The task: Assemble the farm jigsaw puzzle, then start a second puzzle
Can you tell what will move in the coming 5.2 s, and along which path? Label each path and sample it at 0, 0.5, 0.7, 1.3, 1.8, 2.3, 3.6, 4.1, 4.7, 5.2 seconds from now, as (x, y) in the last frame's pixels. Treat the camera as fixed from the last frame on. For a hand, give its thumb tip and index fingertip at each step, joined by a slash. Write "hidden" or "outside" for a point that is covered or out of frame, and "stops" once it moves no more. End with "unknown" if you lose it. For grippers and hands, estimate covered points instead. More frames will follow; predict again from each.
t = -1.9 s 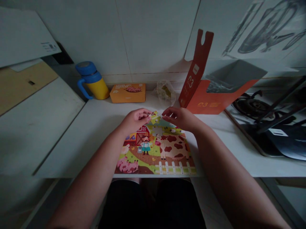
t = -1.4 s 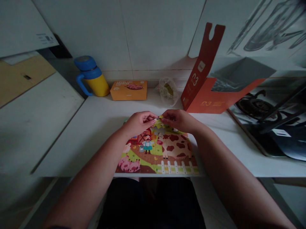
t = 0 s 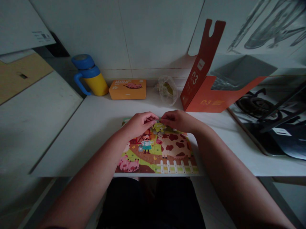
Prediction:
light green farm puzzle piece: (158, 125) (159, 125) (159, 125) (157, 117) (159, 125) (158, 128) stops
left hand: (156, 122)/(158, 121) (155, 122)/(157, 121) (155, 122)/(158, 121) (158, 124)/(155, 120) (152, 119)/(151, 120) (151, 124)/(150, 126) (152, 125)/(151, 126) (151, 124)/(150, 126) (152, 126)/(153, 128) (150, 127)/(154, 128)
right hand: (161, 122)/(162, 125) (161, 122)/(163, 125) (161, 122)/(163, 124) (155, 120)/(158, 117) (160, 121)/(158, 122) (159, 126)/(157, 124) (166, 117)/(167, 119) stops

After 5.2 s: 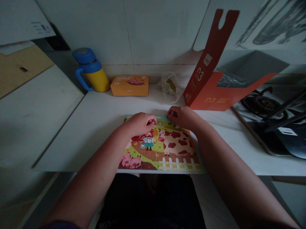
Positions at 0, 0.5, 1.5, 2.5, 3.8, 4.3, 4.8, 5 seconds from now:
farm jigsaw puzzle: (159, 140) (159, 140) (159, 140) (159, 140) (159, 140) (150, 140) (121, 127) (111, 125)
left hand: (152, 124)/(156, 125) (154, 124)/(156, 124) (154, 124)/(155, 125) (151, 122)/(150, 125) (145, 118)/(143, 119) (150, 159)/(152, 149) (118, 153)/(121, 142) (99, 148)/(103, 142)
right hand: (169, 117)/(169, 117) (169, 117)/(169, 117) (169, 118)/(169, 118) (170, 116)/(171, 117) (188, 154)/(186, 142) (179, 164)/(180, 154) (139, 153)/(139, 148) (123, 153)/(125, 147)

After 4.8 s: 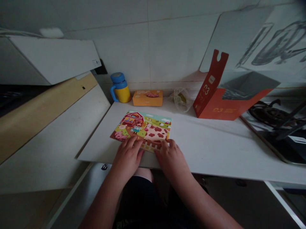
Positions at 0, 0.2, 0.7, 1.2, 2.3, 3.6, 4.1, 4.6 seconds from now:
farm jigsaw puzzle: (143, 129) (135, 127) (131, 129) (129, 131) (116, 128) (114, 126) stops
left hand: (141, 150)/(143, 141) (126, 144)/(128, 140) (139, 156)/(140, 148) (123, 158)/(125, 151) (92, 145)/(92, 144) (121, 149)/(120, 146) unknown
right hand: (158, 151)/(157, 147) (145, 149)/(146, 146) (153, 132)/(156, 127) (150, 137)/(153, 133) (128, 151)/(126, 149) (175, 113)/(175, 111) (178, 114)/(178, 114) (177, 115)/(177, 115)

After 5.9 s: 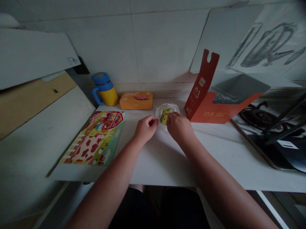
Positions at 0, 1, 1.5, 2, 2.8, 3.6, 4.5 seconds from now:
clear plastic bag: (166, 114) (171, 125) (162, 123) (165, 116) (170, 98) stops
stack of puzzle pieces: (165, 116) (165, 122) (157, 120) (166, 121) (169, 115) (160, 119) (156, 124)
left hand: (158, 120)/(156, 125) (155, 118)/(156, 122) (147, 110)/(147, 115) unknown
right hand: (169, 118)/(167, 118) (167, 127)/(157, 122) (156, 125)/(150, 118) (164, 126)/(161, 112) (166, 123)/(167, 110) (156, 122)/(160, 116) (169, 113)/(168, 110)

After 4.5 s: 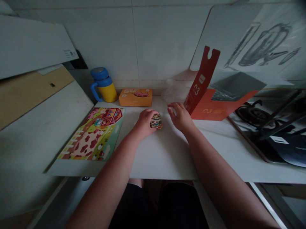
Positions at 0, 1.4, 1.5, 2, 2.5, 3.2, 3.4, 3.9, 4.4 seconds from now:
clear plastic bag: (174, 92) (174, 92) (174, 92) (168, 96) stops
teal and red puzzle piece: hidden hidden hidden hidden hidden hidden hidden (152, 116) (144, 109)
left hand: (156, 128)/(160, 116) (162, 126)/(159, 116) (162, 126)/(159, 117) (161, 125)/(159, 117) (161, 125)/(159, 117) (158, 121)/(157, 115) (159, 125)/(157, 116) (157, 118)/(154, 115) (142, 103)/(142, 110)
right hand: (169, 110)/(168, 106) (167, 111)/(167, 107) (171, 110)/(173, 103) (171, 109)/(176, 100) (168, 110)/(170, 112) (168, 112)/(166, 110) (164, 113)/(163, 112) (160, 124)/(159, 114) (160, 118)/(161, 112)

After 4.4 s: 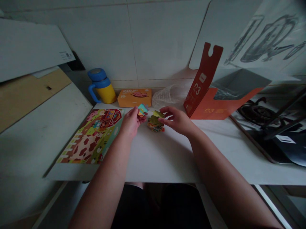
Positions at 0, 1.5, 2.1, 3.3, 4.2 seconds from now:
teal and red puzzle piece: (142, 111) (150, 116) (139, 111) stops
teal and green puzzle piece: (158, 115) (161, 117) (152, 108) stops
yellow puzzle piece: hidden hidden hidden (170, 110) (176, 124)
left hand: (140, 105)/(140, 111) (157, 118)/(152, 113) (146, 111)/(141, 107) (144, 110)/(139, 109) (146, 111)/(141, 109)
right hand: (159, 120)/(160, 113) (162, 111)/(161, 112) (150, 129)/(152, 115) (173, 104)/(170, 107) (174, 119)/(177, 117)

